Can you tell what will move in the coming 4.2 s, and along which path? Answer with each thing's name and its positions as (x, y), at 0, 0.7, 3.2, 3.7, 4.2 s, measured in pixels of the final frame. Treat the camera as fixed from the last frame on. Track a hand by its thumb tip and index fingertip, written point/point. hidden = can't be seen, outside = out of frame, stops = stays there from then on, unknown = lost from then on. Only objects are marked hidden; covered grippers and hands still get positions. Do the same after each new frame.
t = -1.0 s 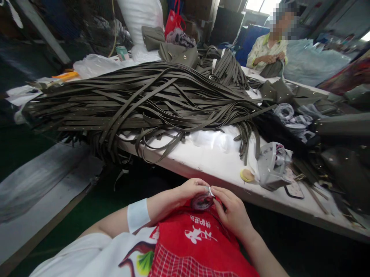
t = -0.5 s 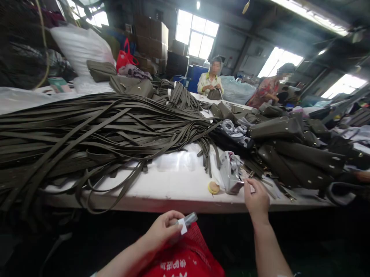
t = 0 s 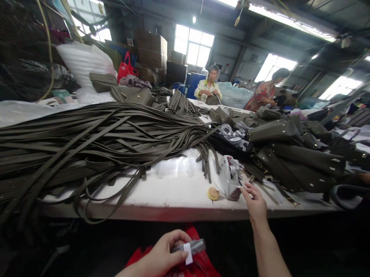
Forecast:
coiled olive strap with white wrap: (190, 248) (185, 238) hidden hidden hidden
left hand: (191, 256)/(190, 247) (188, 246)/(187, 237) unknown
right hand: (242, 189)/(242, 190) (242, 195)/(243, 199) (219, 147)/(220, 148) (183, 196)/(183, 200) unknown

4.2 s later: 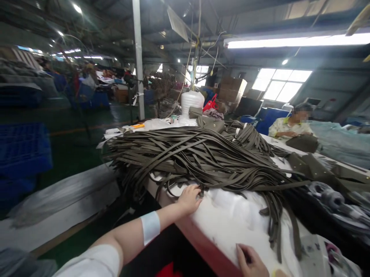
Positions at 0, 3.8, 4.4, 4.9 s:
left hand: (200, 201)/(201, 193) outside outside outside

